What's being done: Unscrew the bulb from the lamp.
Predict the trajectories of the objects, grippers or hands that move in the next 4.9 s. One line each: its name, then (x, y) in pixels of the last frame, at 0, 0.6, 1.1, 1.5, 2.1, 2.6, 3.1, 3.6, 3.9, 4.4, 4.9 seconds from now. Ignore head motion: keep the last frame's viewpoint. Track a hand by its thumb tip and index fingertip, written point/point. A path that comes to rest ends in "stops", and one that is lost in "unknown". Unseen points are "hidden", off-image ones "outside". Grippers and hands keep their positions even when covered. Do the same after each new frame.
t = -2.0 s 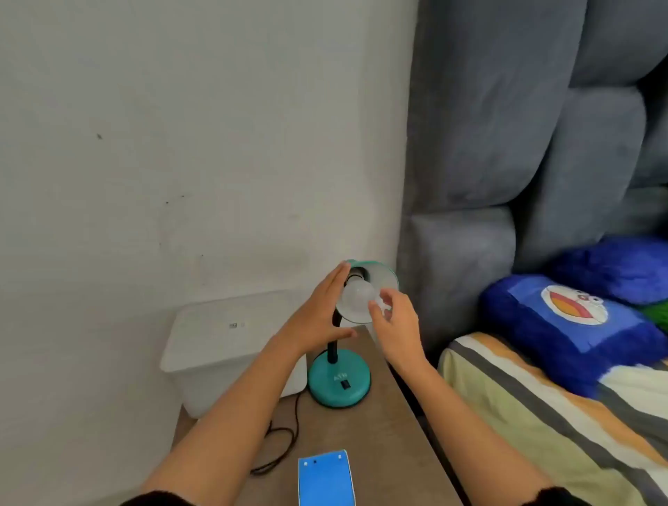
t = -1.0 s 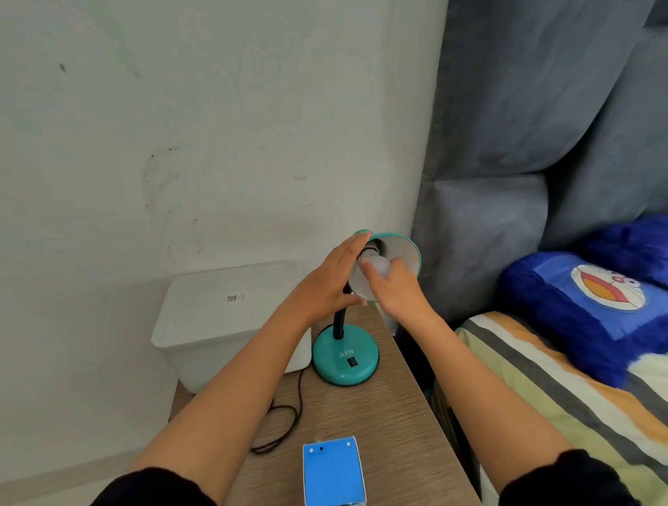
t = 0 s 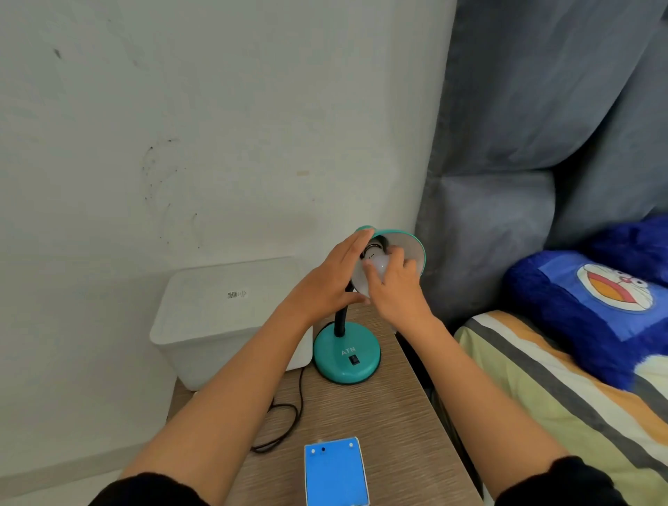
right hand: (362, 264)/(381, 247) (367, 274)/(390, 251) (360, 265)/(382, 253) (360, 270)/(384, 257) (362, 274)/(386, 246) (360, 271)/(385, 250) (358, 274)/(384, 247) (363, 266)/(385, 251) (357, 280)/(385, 252) (357, 269)/(382, 257) (366, 285)/(386, 250)

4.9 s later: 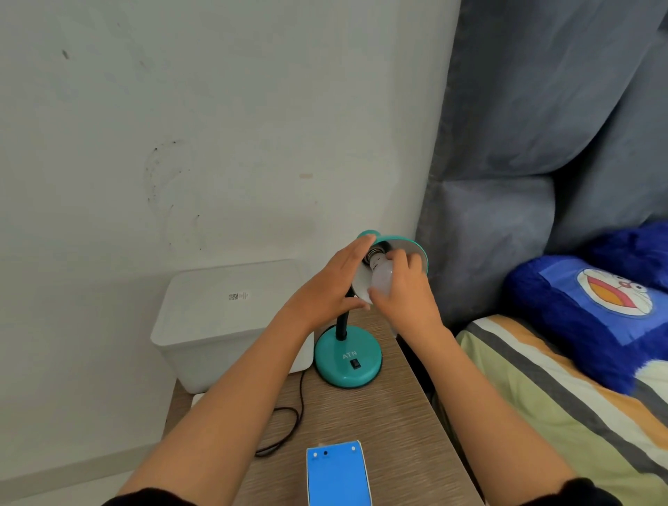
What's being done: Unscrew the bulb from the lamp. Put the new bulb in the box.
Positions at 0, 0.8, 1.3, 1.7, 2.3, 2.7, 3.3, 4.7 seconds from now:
white light bulb: (382, 272) (380, 268) (384, 271) (407, 288) (397, 485) (389, 482) outside outside
left hand: (372, 303)/(370, 234) (371, 302)/(370, 234) (370, 302)/(368, 232) (370, 305)/(347, 247) outside/(315, 435) outside/(314, 428) outside/(312, 424) outside/(304, 421)
right hand: (369, 288)/(389, 253) (364, 268)/(391, 260) (372, 289)/(389, 255) (383, 297)/(406, 267) (376, 479)/(394, 447) (366, 483)/(387, 439) (347, 493)/(339, 436) (335, 471)/(340, 433)

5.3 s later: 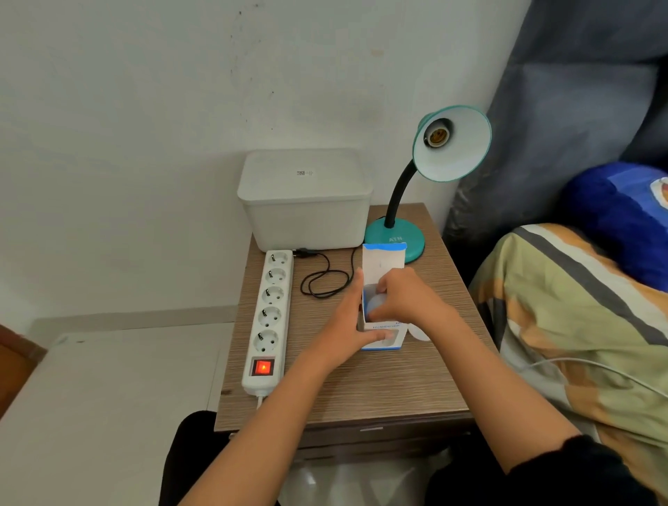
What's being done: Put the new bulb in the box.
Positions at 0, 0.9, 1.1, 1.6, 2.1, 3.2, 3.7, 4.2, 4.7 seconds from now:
white light bulb: (376, 305) (422, 303) (424, 302) (435, 276) (420, 253) (421, 310) (418, 309) (429, 299) (457, 177)
left hand: (393, 334)/(361, 268) (391, 332)/(356, 269) (392, 331)/(358, 268) (391, 331)/(361, 265) (393, 331)/(359, 268) (374, 316)/(368, 289) (373, 315)/(371, 289) (374, 310)/(363, 279) (424, 188)/(414, 122)
right hand: (372, 314)/(383, 308) (403, 318)/(417, 299) (403, 311)/(414, 302) (412, 265)/(422, 272) (401, 242)/(410, 241) (397, 315)/(405, 300) (394, 315)/(403, 298) (400, 303)/(412, 301) (447, 166)/(455, 168)

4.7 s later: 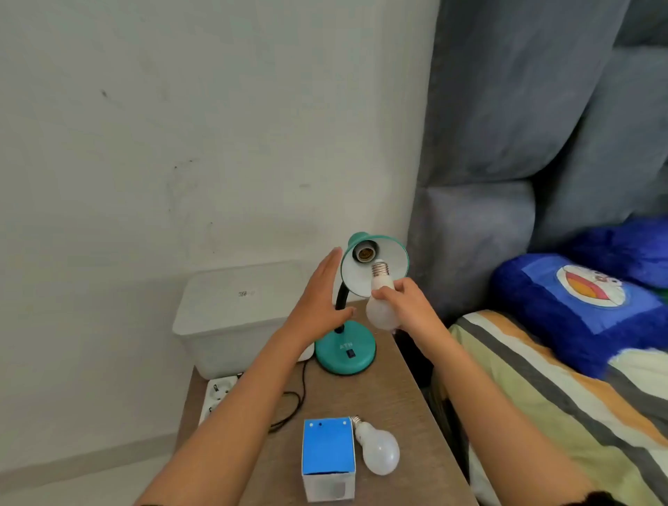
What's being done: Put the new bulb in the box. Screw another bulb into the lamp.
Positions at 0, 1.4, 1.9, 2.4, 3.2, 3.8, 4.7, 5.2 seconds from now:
white light bulb: (383, 299) (367, 259) (372, 266) stops
left hand: (355, 310)/(337, 251) (364, 297)/(357, 234) stops
right hand: (371, 291)/(381, 289) (363, 256)/(382, 248) (355, 273)/(380, 258) (358, 264)/(383, 247) (358, 264)/(381, 260) (360, 261)/(374, 266) (358, 266)/(382, 265) (355, 263)/(376, 267)

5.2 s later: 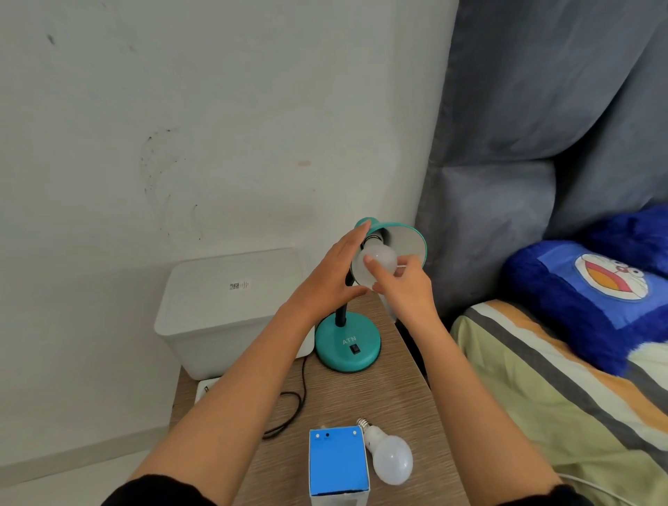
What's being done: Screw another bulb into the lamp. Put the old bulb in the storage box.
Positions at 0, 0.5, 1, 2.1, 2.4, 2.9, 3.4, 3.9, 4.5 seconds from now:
left hand: (374, 287)/(366, 221) (374, 290)/(366, 222) (374, 290)/(367, 222) (374, 289)/(367, 221) (375, 290)/(369, 221) (373, 288)/(369, 221) (377, 288)/(366, 222) (300, 296)/(286, 261) (203, 298)/(183, 287)
right hand: (366, 254)/(387, 258) (368, 249)/(395, 247) (369, 244)/(392, 252) (370, 249)/(386, 264) (368, 254)/(398, 250) (370, 250)/(392, 254) (381, 255)/(391, 257) (328, 300)/(336, 279) (272, 284)/(303, 268)

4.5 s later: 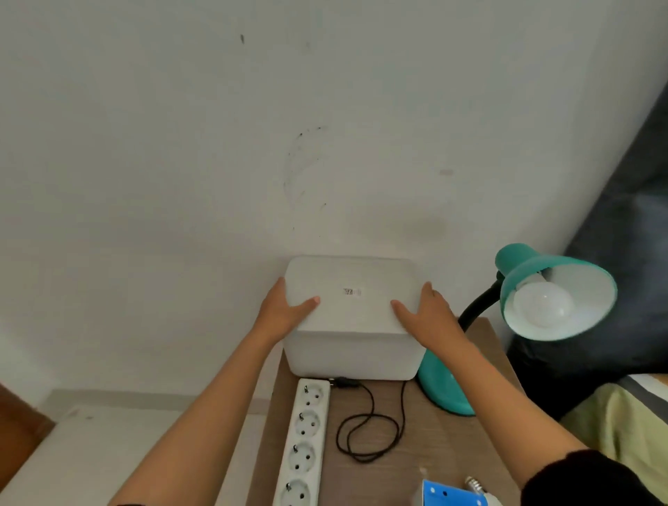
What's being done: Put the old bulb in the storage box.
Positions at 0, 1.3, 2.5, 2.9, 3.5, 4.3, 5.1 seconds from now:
white light bulb: (484, 495) (484, 495) (484, 495) (513, 505) (462, 389) (375, 302) (376, 333)
white storage box lid: (354, 294) outside outside outside stops
left hand: (319, 299)/(300, 282) outside outside (388, 501)/(363, 465) (372, 413)/(356, 414) (347, 307)/(335, 313) (363, 322)/(342, 325)
right hand: (390, 299)/(421, 285) outside outside outside/(519, 479) (453, 410)/(460, 362) (375, 312)/(383, 300) (424, 330)/(430, 309)

